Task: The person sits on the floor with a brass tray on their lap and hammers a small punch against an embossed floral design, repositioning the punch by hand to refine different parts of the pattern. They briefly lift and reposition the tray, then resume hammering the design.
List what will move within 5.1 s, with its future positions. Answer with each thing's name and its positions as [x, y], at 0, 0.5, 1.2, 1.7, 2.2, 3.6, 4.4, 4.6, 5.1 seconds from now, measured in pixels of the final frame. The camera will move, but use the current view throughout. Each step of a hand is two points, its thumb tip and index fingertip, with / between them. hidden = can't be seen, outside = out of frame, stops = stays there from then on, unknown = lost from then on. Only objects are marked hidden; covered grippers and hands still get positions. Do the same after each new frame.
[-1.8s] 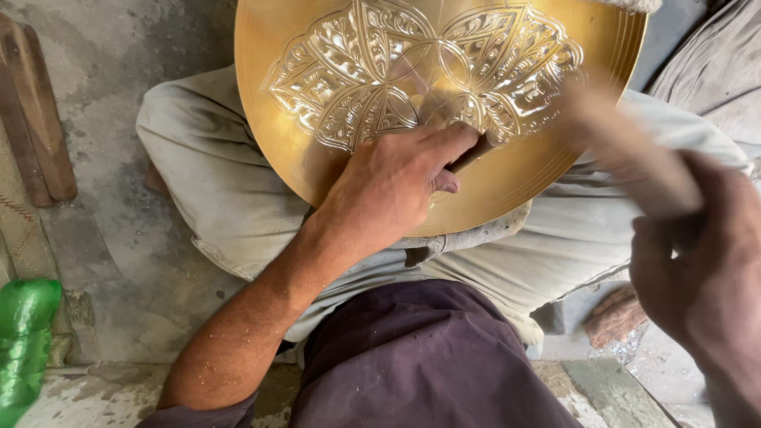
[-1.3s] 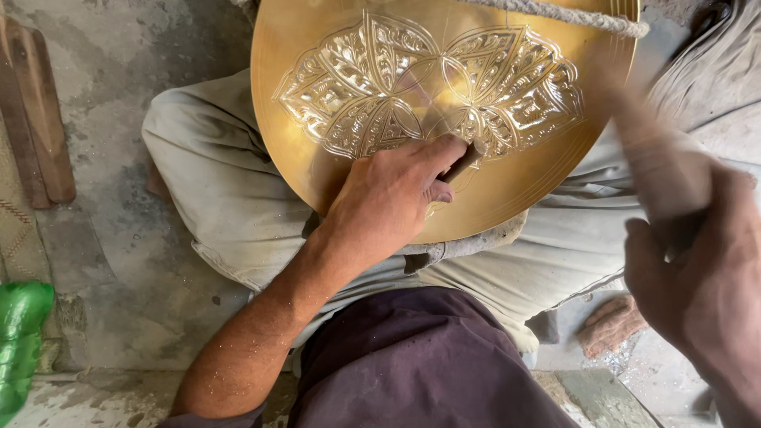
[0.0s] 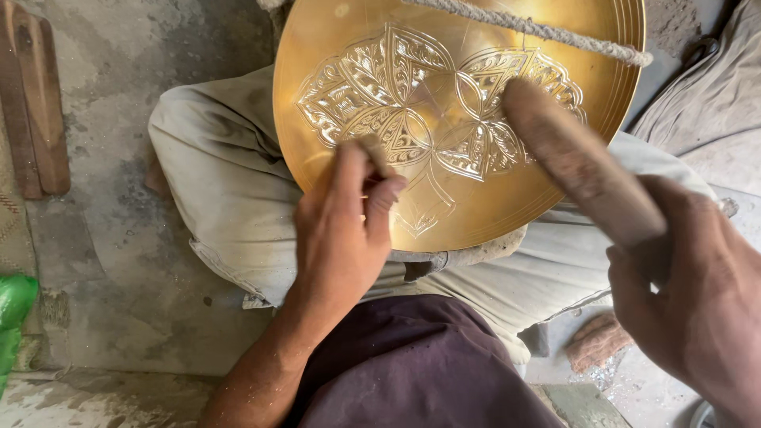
wooden mallet stick: [601, 184] [585, 132] [497, 81] [503, 82] [572, 64] [535, 119] [548, 79] [542, 132] [669, 190]
small metal punch: [375, 158] [381, 167] [378, 171] [380, 170] [388, 168] [402, 175] [405, 175] [408, 173] [410, 145]
left hand: [410, 180]/[387, 166] [408, 180]/[382, 170] [409, 184]/[380, 175] [410, 185]/[381, 178] [415, 187]/[387, 178] [422, 195]/[396, 177] [425, 200]/[399, 176] [428, 200]/[403, 181] [439, 175]/[416, 151]
right hand: [626, 249]/[642, 184] [645, 184]/[674, 115] [624, 128]/[593, 50] [618, 131]/[586, 58] [626, 116]/[585, 67] [605, 130]/[595, 70] [620, 129]/[581, 84] [621, 129]/[591, 85] [614, 248]/[663, 204]

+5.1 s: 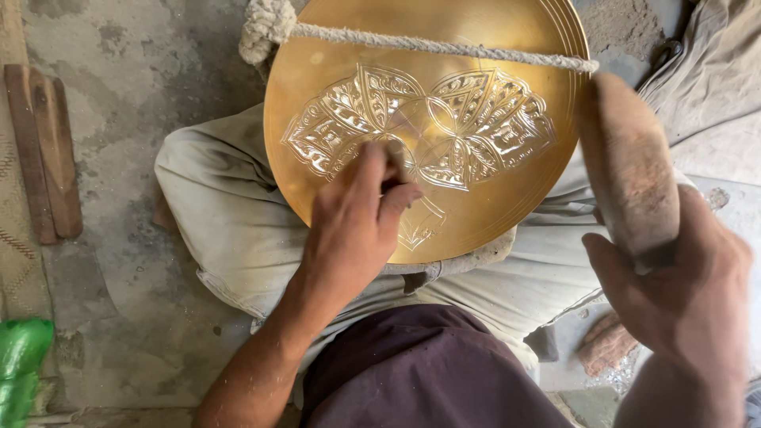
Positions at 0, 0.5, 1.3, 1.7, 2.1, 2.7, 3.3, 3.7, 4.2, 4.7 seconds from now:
wooden mallet stick: [636, 184] [670, 221] [649, 206] [636, 197] [640, 178] [605, 197] [556, 197] [647, 125] [479, 97] [555, 75]
small metal punch: [394, 164] [492, 191] [486, 193] [478, 191] [474, 186] [462, 188] [440, 192] [368, 189] [372, 184] [383, 186]
left hand: [423, 188]/[400, 169] [475, 209]/[496, 182] [459, 200]/[487, 185] [458, 206]/[476, 183] [454, 204]/[467, 179] [449, 211]/[460, 178] [435, 207]/[433, 183] [397, 194]/[370, 184] [400, 193]/[374, 194] [410, 200]/[379, 180]
right hand: [594, 242]/[633, 198] [596, 260]/[639, 231] [579, 243]/[602, 213] [577, 243]/[598, 211] [583, 238]/[607, 204] [594, 230]/[610, 196] [596, 219]/[604, 187] [594, 198]/[642, 146] [572, 123]/[530, 79] [558, 143]/[538, 98]

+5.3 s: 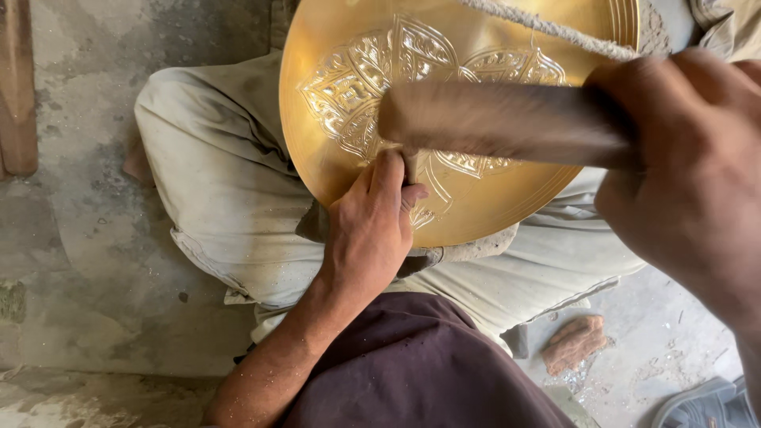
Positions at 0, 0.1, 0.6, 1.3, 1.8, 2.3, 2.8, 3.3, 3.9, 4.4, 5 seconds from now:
wooden mallet stick: [541, 124] [581, 81] [601, 190] [690, 229] [590, 167] [535, 161] [511, 169] [570, 155] [657, 191] [665, 199] [627, 192]
small metal punch: [410, 166] [411, 166] [370, 150] [501, 178] [470, 168] [459, 172] [448, 176] [437, 179] [497, 182] [492, 169] [477, 153]
left hand: [424, 187]/[403, 171] [426, 188]/[406, 172] [409, 172]/[393, 153] [480, 200]/[504, 162] [467, 187]/[469, 158] [443, 189]/[422, 183] [421, 208]/[410, 224] [460, 193]/[436, 180] [480, 193]/[497, 176] [482, 196]/[501, 151] [484, 179]/[486, 146]
right hand: [605, 135]/[607, 91] [605, 144]/[603, 104] [614, 222]/[638, 175] [627, 243]/[664, 206] [667, 193]/[671, 146] [643, 167]/[619, 110] [646, 182]/[617, 94] [676, 170]/[652, 113] [638, 240]/[661, 208] [645, 240]/[687, 215] [661, 225]/[676, 186]

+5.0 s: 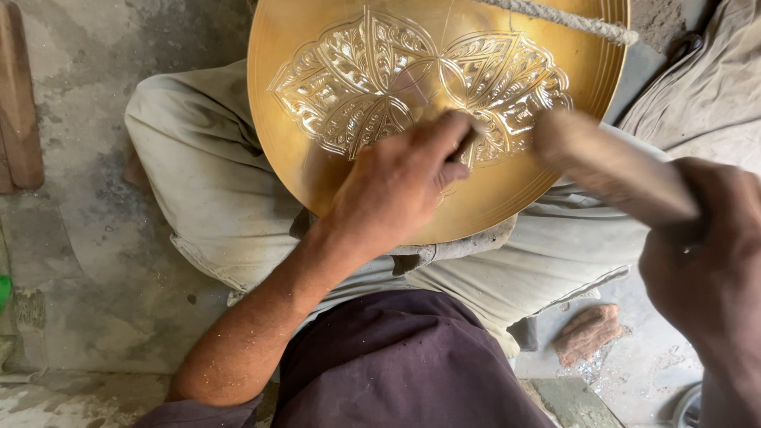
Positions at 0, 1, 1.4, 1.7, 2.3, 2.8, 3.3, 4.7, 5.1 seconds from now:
wooden mallet stick: [628, 176] [685, 126] [638, 92] [533, 128] [484, 147] [546, 141] [599, 211] [666, 164] [639, 132]
small metal punch: [464, 143] [472, 162] [446, 156] [410, 162] [413, 167] [416, 170] [476, 181] [462, 164] [402, 167]
left hand: [473, 170]/[472, 135] [450, 178]/[473, 146] [443, 178]/[444, 148] [429, 182]/[410, 155] [417, 189]/[397, 183] [437, 187]/[410, 173] [457, 191]/[472, 177] [450, 185]/[463, 154] [426, 187]/[404, 165]
right hand: [666, 210]/[681, 167] [641, 195]/[653, 162] [634, 159]/[630, 120] [637, 153]/[612, 84] [617, 145]/[584, 70] [658, 159]/[620, 107] [646, 234]/[661, 197] [616, 193]/[638, 170] [625, 187]/[664, 135]

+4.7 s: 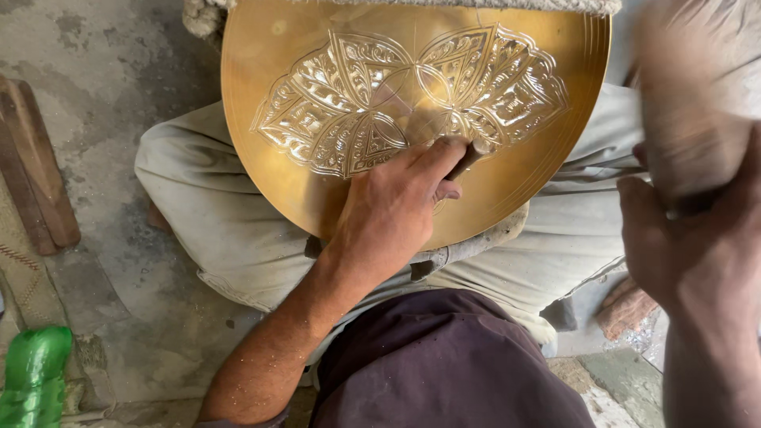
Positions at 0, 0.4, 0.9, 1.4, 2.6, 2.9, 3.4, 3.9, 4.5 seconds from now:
wooden mallet stick: [687, 125] [651, 95] [567, 122] [648, 185] [572, 230] [625, 220] [669, 230] [677, 87] [570, 99]
small metal punch: [465, 160] [403, 175] [425, 167] [481, 185] [460, 188] [266, 232] [326, 225] [364, 157] [382, 165]
left hand: [456, 183]/[464, 150] [431, 191]/[405, 173] [445, 194]/[425, 168] [454, 201]/[476, 178] [441, 195]/[447, 179] [308, 232]/[287, 221] [351, 232]/[323, 206] [391, 173]/[364, 155] [400, 177]/[378, 161]
right hand: [636, 164]/[656, 137] [645, 156]/[680, 94] [647, 135]/[653, 74] [629, 230]/[644, 193] [594, 271]/[620, 225] [593, 233]/[609, 220] [617, 250]/[609, 221] [603, 191]/[664, 110] [631, 94]/[587, 47]

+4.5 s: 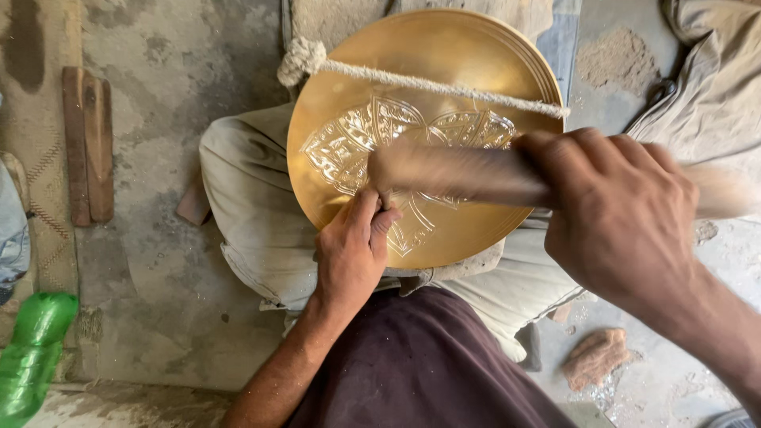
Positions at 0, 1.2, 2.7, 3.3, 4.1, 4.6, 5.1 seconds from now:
wooden mallet stick: [523, 176] [542, 300] [471, 189] [513, 151] [572, 190] [516, 277] [564, 259]
small metal punch: [386, 200] [432, 199] [375, 210] [383, 201] [413, 209] [448, 242] [425, 211]
left hand: [399, 211]/[384, 196] [424, 220]/[436, 197] [390, 212]/[373, 193] [399, 216]/[384, 201] [415, 225]/[417, 200] [424, 235]/[442, 235] [424, 226]/[424, 205]
right hand: [562, 180]/[536, 144] [526, 315]/[552, 290] [542, 194]/[502, 156] [541, 184]/[544, 135] [564, 241]/[580, 200] [528, 304]/[550, 275] [539, 289]/[573, 261]

